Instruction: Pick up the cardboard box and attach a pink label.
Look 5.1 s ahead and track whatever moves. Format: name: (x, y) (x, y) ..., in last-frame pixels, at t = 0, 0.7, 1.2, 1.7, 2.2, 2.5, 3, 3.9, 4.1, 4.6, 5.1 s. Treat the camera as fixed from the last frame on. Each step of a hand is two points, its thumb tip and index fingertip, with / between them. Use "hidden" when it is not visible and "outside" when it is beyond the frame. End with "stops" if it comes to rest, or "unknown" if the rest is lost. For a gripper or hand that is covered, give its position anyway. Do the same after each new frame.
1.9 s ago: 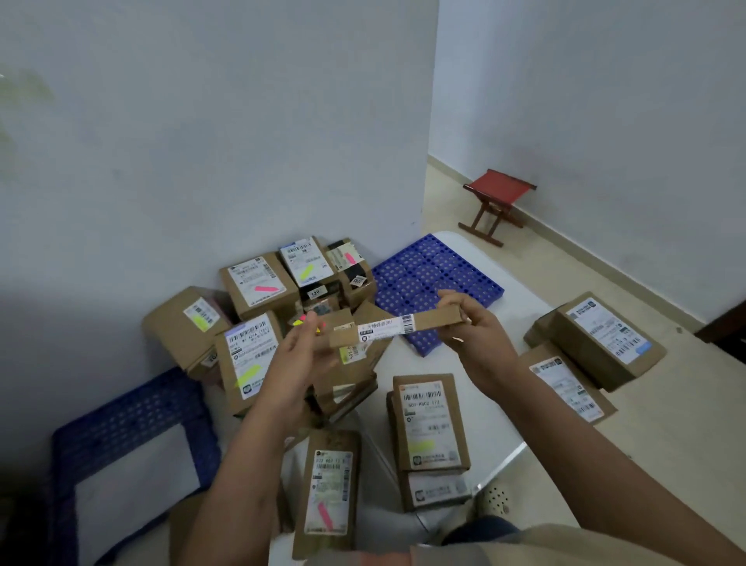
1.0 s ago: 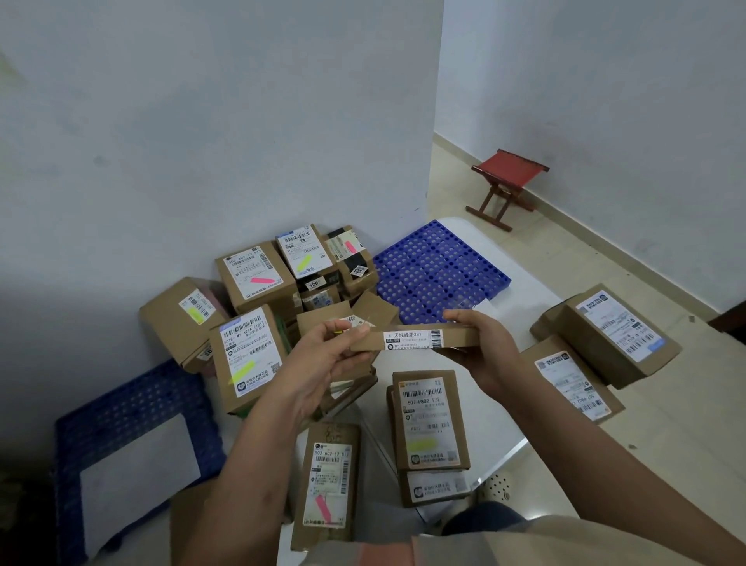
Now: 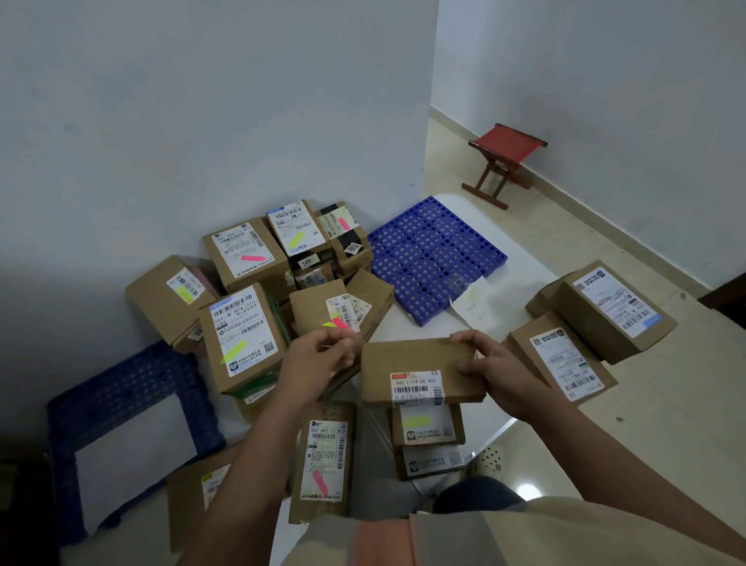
pad of pink and yellow sticky labels: (335, 326) (397, 345) (401, 338) (394, 341) (388, 342) (380, 344) (389, 333) (374, 339) (372, 349) (376, 357) (377, 360)
pink sticky label: hidden hidden hidden hidden (417, 329) (417, 343) (405, 336) (423, 341) (431, 384) (426, 387) (423, 389)
left hand: (349, 341)/(356, 338) (407, 365)/(391, 335) (401, 343)/(407, 350) (400, 345)/(406, 343) (391, 343)/(398, 340) (385, 346)/(373, 317) (403, 340)/(410, 338) (387, 341)/(385, 356) (386, 358)/(383, 365) (386, 366)/(383, 373) (388, 369)/(386, 377)
right hand: (458, 368)/(448, 343) (404, 352)/(409, 351) (409, 347)/(411, 353) (407, 344)/(405, 357) (418, 340)/(419, 345) (416, 342)/(414, 354) (412, 342)/(407, 349) (434, 345)/(431, 349) (441, 378)/(439, 382) (431, 377)/(437, 383) (420, 378)/(432, 366)

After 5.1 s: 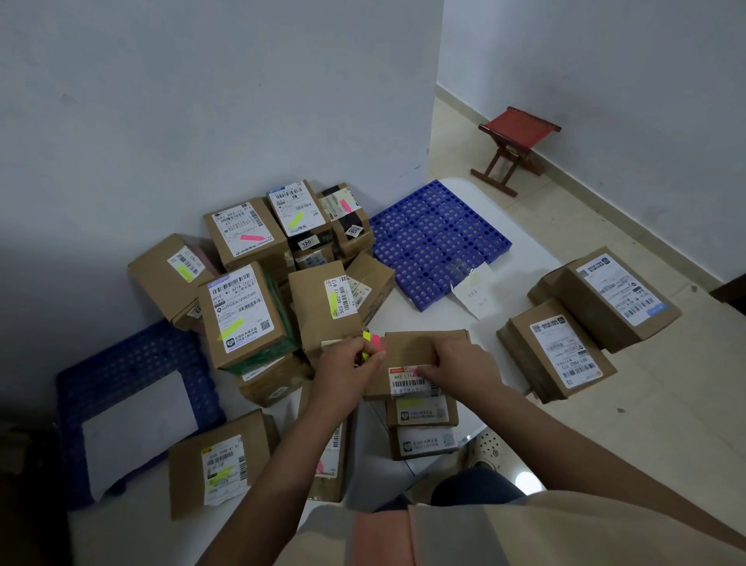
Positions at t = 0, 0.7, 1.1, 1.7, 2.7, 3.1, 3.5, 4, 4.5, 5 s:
pad of pink and yellow sticky labels: (372, 342) (450, 320) (462, 316) (431, 311) (424, 300) (429, 294) (441, 289) (455, 306) stops
small cardboard box with white shipping label: (562, 351) (564, 348) (540, 338) (499, 342) (498, 334) (498, 338) (492, 327) (486, 317) (476, 312) (479, 310)
left hand: (382, 351)/(380, 359) (459, 326)/(457, 339) (471, 321)/(467, 335) (438, 315)/(440, 327) (432, 306)/(431, 316) (437, 300)/(433, 309) (449, 293)/(443, 304) (460, 306)/(460, 309) (453, 316)/(457, 312) (454, 307)/(456, 309)
right hand: (415, 361)/(428, 350) (566, 373)/(595, 386) (541, 366)/(574, 369) (497, 377)/(522, 359) (517, 364)/(488, 331) (518, 342)/(548, 334) (518, 324)/(539, 308) (509, 315)/(511, 318) (506, 307)/(492, 308) (511, 305)/(501, 307)

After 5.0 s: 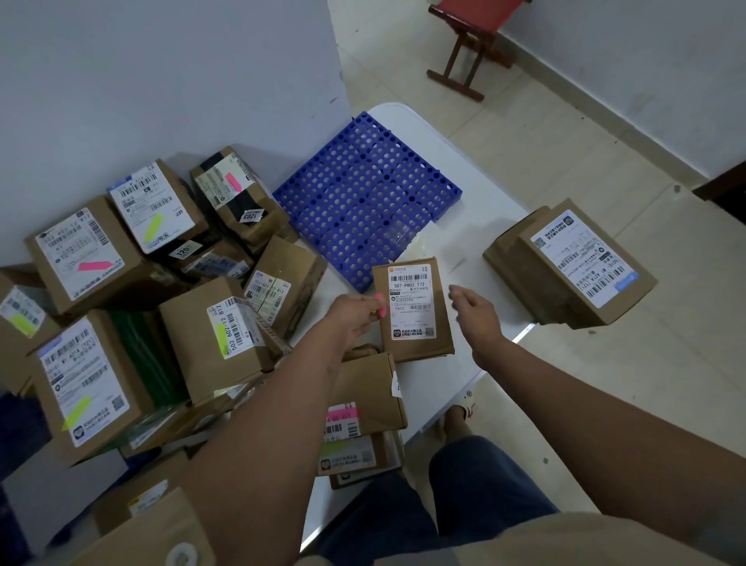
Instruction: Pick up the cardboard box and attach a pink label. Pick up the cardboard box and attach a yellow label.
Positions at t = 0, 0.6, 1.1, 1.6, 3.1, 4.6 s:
pad of pink and yellow sticky labels: (379, 303) (377, 278) (379, 278) (377, 270) (339, 284) (397, 254)
small cardboard box with white shipping label: (413, 308) (410, 336) stops
cardboard box with blue-marked shipping label: (583, 263) (583, 263) (583, 263) (583, 263) (583, 263) (465, 209)
left hand: (386, 303)/(385, 310) (388, 280)/(392, 290) (387, 283)/(393, 283) (390, 274)/(391, 281) (352, 282)/(356, 288) (430, 245)/(424, 260)
right hand: (456, 289)/(446, 287) (390, 295)/(390, 297) (394, 288)/(396, 290) (394, 285)/(391, 283) (410, 315)/(424, 311) (443, 237)/(508, 170)

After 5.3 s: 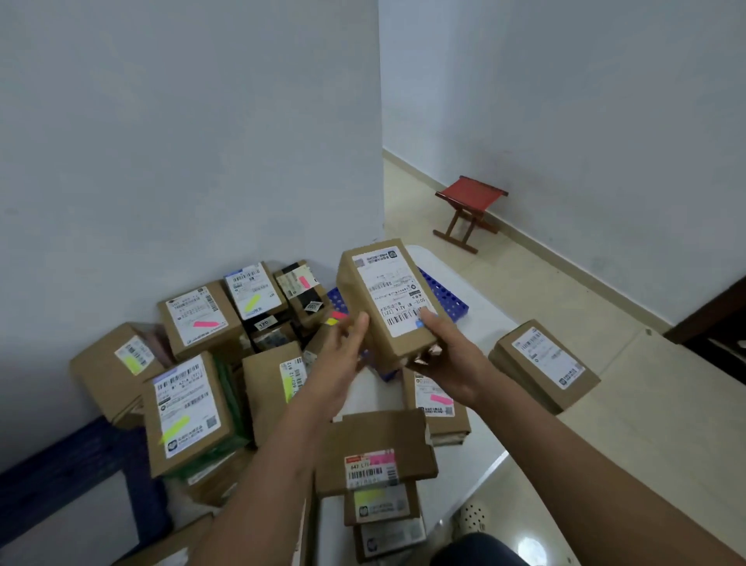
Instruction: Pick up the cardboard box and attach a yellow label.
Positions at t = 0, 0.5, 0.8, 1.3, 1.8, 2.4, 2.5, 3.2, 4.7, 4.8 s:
pad of pink and yellow sticky labels: (336, 319) (344, 291) (340, 306) (326, 311) (340, 310) (360, 356) (372, 354) (430, 347) (442, 351) (462, 347)
cardboard box with blue-marked shipping label: (390, 298) (397, 340) (388, 322) (379, 302) (394, 302) (439, 372) stops
yellow sticky label: hidden hidden hidden hidden hidden hidden hidden hidden (430, 351) (418, 340)
left hand: (365, 312)/(362, 312) (375, 314)/(367, 293) (370, 321)/(368, 316) (363, 317)/(352, 314) (375, 307)/(364, 311) (367, 373)/(358, 366) (378, 371)/(365, 361) (424, 356)/(423, 358) (419, 354)/(423, 360) (413, 349)/(420, 356)
right hand: (416, 315)/(407, 310) (412, 278)/(413, 262) (437, 236)/(423, 252) (406, 276)/(400, 282) (411, 293)/(414, 287) (449, 361)/(450, 363) (461, 350)/(467, 344) (428, 343)/(425, 350) (443, 352)/(439, 353) (460, 349)/(457, 349)

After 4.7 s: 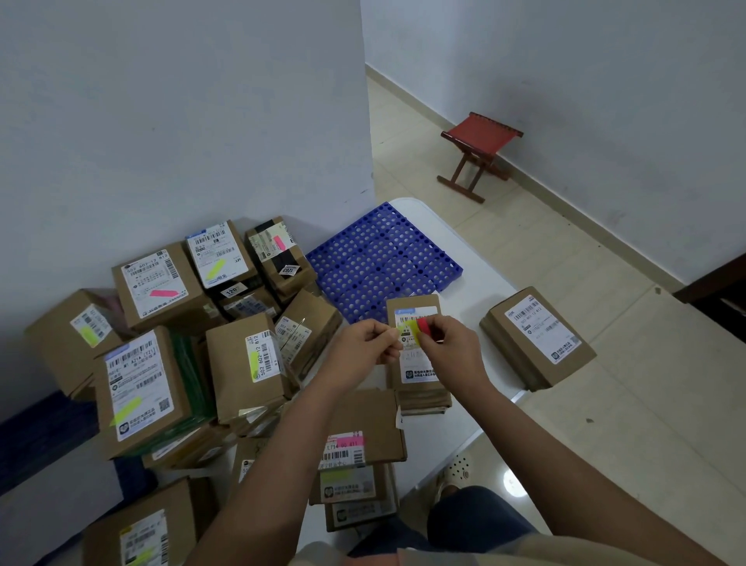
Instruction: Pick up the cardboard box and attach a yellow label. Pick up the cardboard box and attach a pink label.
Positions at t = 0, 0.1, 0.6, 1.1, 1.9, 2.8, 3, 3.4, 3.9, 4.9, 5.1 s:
pad of pink and yellow sticky labels: (420, 328) (443, 324) (459, 342) (437, 349) (459, 320) (457, 311) (449, 307) (386, 250) (294, 267) (305, 290) (308, 293)
yellow sticky label: (404, 330) (392, 318) (416, 355) (411, 360) (413, 359) (413, 359) (413, 359) (413, 359) (413, 359) hidden hidden
deep cardboard box with white shipping label: (539, 335) (539, 335) (539, 335) (539, 335) (539, 335) (534, 332) (526, 332) (490, 233) (361, 267) (413, 317) (416, 320)
left hand: (392, 332)/(397, 339) (386, 327)/(394, 334) (409, 355)/(405, 360) (407, 356)/(399, 362) (452, 323)/(452, 328) (452, 310)/(452, 318) (443, 307)/(447, 313) (384, 255)/(389, 257) (302, 275)/(305, 278) (310, 297)/(312, 293) (309, 299)/(311, 298)
right hand: (420, 330)/(417, 329) (440, 326)/(438, 326) (458, 339)/(449, 342) (435, 342)/(429, 340) (460, 319)/(453, 316) (529, 378)/(554, 327) (515, 369)/(546, 334) (471, 275)/(517, 246) (397, 269)/(398, 263) (436, 312)/(450, 322) (442, 316)/(449, 324)

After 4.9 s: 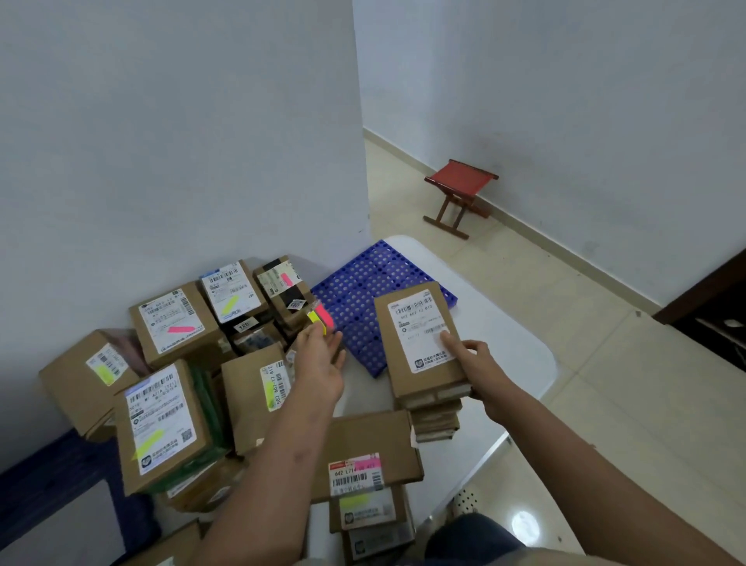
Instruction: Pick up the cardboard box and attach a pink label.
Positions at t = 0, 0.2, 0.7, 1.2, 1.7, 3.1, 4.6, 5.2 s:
pad of pink and yellow sticky labels: (321, 319) (323, 321) (367, 323) (371, 329) (370, 330) (375, 321) (376, 321) (374, 310)
pink sticky label: hidden hidden hidden hidden hidden hidden (382, 308) (437, 295)
left hand: (325, 324)/(328, 321) (324, 327)/(327, 325) (363, 329)/(365, 330) (367, 336)/(372, 338) (370, 338)/(374, 337) (377, 332)/(367, 328) (381, 321)/(385, 322) (376, 316)/(379, 325)
right hand: (442, 333)/(454, 344) (448, 337)/(453, 346) (398, 318)/(399, 320) (378, 330)/(380, 342) (380, 332)/(379, 344) (394, 324)/(388, 336) (392, 320)/(389, 323) (442, 303)/(437, 306)

